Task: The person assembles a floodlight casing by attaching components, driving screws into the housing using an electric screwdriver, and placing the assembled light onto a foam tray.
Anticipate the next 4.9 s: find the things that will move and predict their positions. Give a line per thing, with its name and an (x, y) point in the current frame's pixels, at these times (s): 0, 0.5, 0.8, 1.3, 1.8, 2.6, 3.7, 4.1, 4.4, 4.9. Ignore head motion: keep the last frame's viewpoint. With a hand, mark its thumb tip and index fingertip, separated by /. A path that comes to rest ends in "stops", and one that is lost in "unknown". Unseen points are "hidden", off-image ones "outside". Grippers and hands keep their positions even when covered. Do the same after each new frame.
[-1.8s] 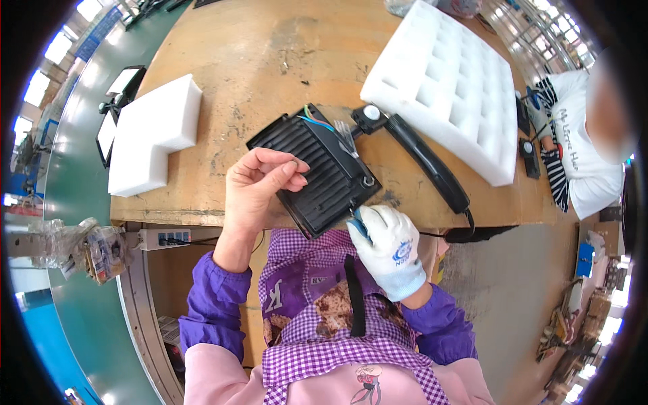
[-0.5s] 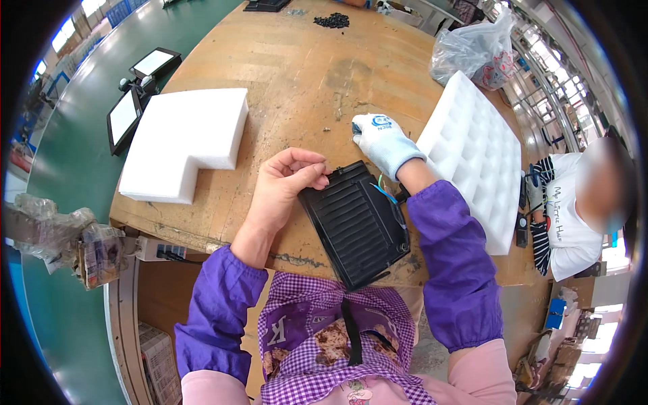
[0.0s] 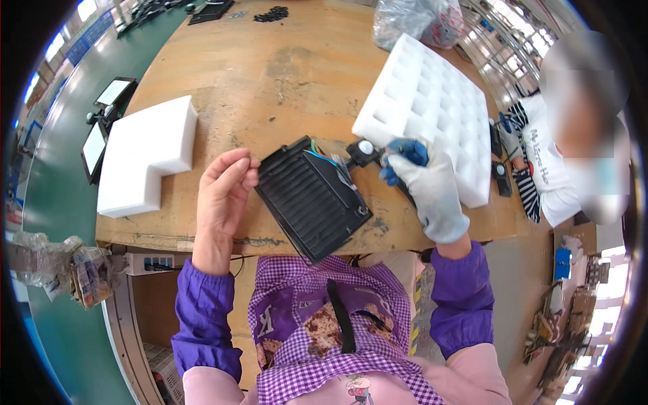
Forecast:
black electric screwdriver: (401, 182) (401, 182) (401, 182) (401, 182) (403, 180) (412, 206) (448, 251) (427, 253) (430, 263) (422, 309)
small black screw: hidden (357, 242) (354, 249) (350, 262) (345, 274) (368, 277) hidden hidden hidden hidden
left hand: (242, 163)/(246, 153) (299, 253)/(305, 246) (343, 279)/(350, 268) (347, 278)/(355, 274) (336, 270)/(344, 271) (362, 268)/(366, 269) (418, 294)/(417, 286) (407, 295)/(402, 293) (365, 264)/(376, 261) (363, 256)/(376, 253)
right hand: (389, 156)/(386, 154) (361, 252)/(362, 240) (364, 285)/(365, 274) (360, 294)/(364, 282) (410, 195)/(428, 174) (417, 201)/(408, 204) (473, 239)/(460, 240) (452, 238)/(433, 243) (453, 249)/(427, 251) (450, 325)/(406, 299)

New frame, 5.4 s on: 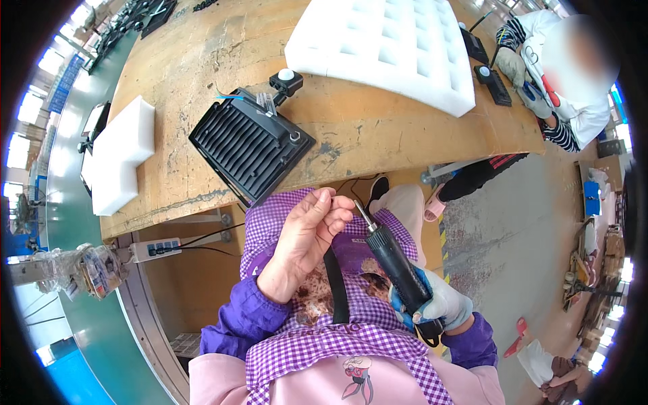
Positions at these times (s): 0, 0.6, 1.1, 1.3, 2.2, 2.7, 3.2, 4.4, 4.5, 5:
black electric screwdriver: (402, 278) (388, 278) (387, 277) (384, 277) (363, 254) (355, 248) (351, 244) (347, 242) stops
small black screw: (333, 197) (333, 204) (333, 206) (333, 209) (299, 187) (289, 181) (287, 181) (284, 178) stops
left hand: (320, 195)/(334, 191) (322, 194)/(335, 199) (321, 196)/(334, 198) (322, 199)/(335, 203) (233, 212)/(232, 191) (218, 216)/(221, 203) (244, 250)/(246, 238) (227, 157)/(224, 147) (242, 150)/(240, 142) (250, 160)/(254, 148)
right hand: (417, 320)/(387, 267) (403, 321)/(372, 272) (400, 322)/(370, 271) (396, 322)/(369, 271) (379, 295)/(347, 249) (369, 284)/(339, 244) (364, 281)/(334, 242) (358, 277)/(333, 240) (360, 278)/(332, 236) (355, 277)/(330, 235)

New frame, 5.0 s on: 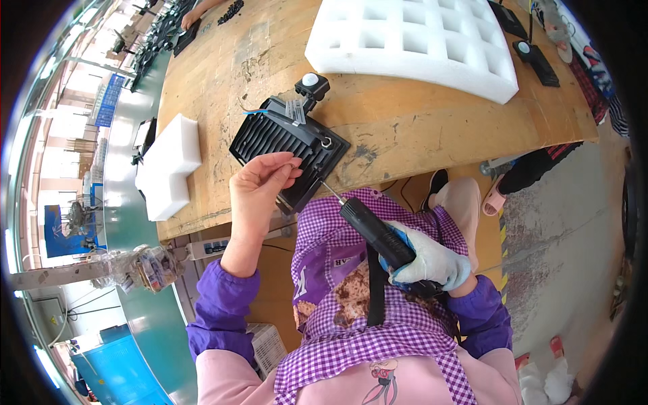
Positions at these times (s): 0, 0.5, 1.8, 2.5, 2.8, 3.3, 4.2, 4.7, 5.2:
small black screw: (321, 180) (324, 179) (322, 181) (323, 179) (317, 180) (322, 182) (310, 177) (304, 176) (305, 173)
left hand: (288, 167)/(291, 155) (301, 175)/(305, 163) (290, 183)/(296, 175) (297, 186)/(300, 181) (301, 183)/(303, 179) (304, 182)/(306, 177) (314, 197)/(314, 181) (313, 199)/(315, 183) (318, 209)/(315, 192)
right hand: (393, 283)/(372, 237) (388, 285)/(368, 232) (389, 283)/(370, 232) (389, 284)/(370, 233) (390, 285)/(371, 231) (386, 284)/(368, 229) (385, 282)/(372, 224) (387, 283)/(376, 223) (388, 281)/(380, 221)

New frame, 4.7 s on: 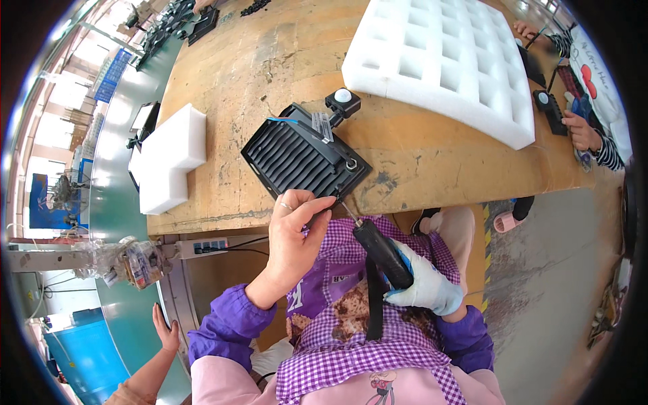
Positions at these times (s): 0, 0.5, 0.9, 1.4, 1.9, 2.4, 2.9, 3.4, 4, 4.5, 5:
black electric screwdriver: (387, 259) (388, 258) (388, 258) (388, 257) (388, 258) (414, 249) (431, 225) (414, 133) (428, 136) stops
left hand: (325, 216)/(331, 200) (331, 227)/(331, 210) (377, 251)/(376, 237) (360, 255)/(359, 237) (326, 165)/(341, 143) (336, 224)/(342, 144) (319, 238)/(320, 165) (330, 249)/(328, 187) (319, 237)/(309, 220) (342, 214)/(333, 204) (336, 204)/(334, 200)
right hand: (386, 303)/(380, 244) (388, 301)/(384, 242) (387, 303)/(383, 255) (385, 303)/(387, 255) (385, 302)/(386, 256) (401, 296)/(406, 252) (419, 277)/(434, 223) (430, 171)/(427, 120) (367, 222)/(362, 206) (365, 220)/(360, 209) (352, 248)/(359, 234)

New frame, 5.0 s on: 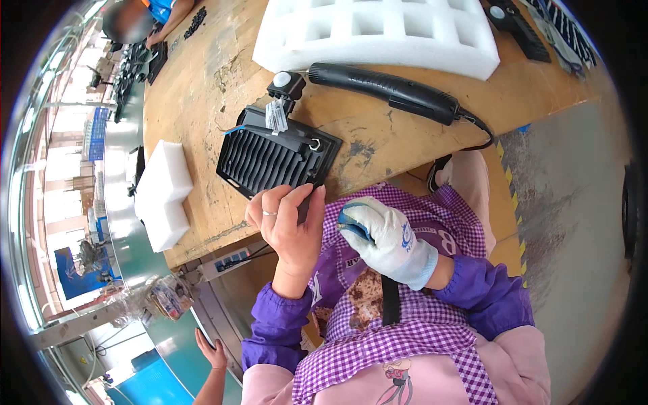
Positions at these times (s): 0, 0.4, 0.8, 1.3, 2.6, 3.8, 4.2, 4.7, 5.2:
black floodlight with motion sensor: (279, 160) (278, 162) (277, 159) (270, 158) outside outside stops
left hand: (316, 191)/(309, 189) (313, 191)/(305, 191) (316, 187)/(310, 191) (321, 185)/(313, 188) (361, 18)/(352, 14) (309, 166)/(297, 152) (374, 223)/(367, 216) (323, 155)/(309, 130) (326, 182)/(300, 149)
right hand: (344, 232)/(346, 216) (345, 220)/(349, 208) (355, 197)/(359, 183) (315, 152)/(317, 142) outside (311, 115)/(313, 108) (384, 242)/(387, 236) (517, 135)/(523, 138) (508, 108)/(523, 113)

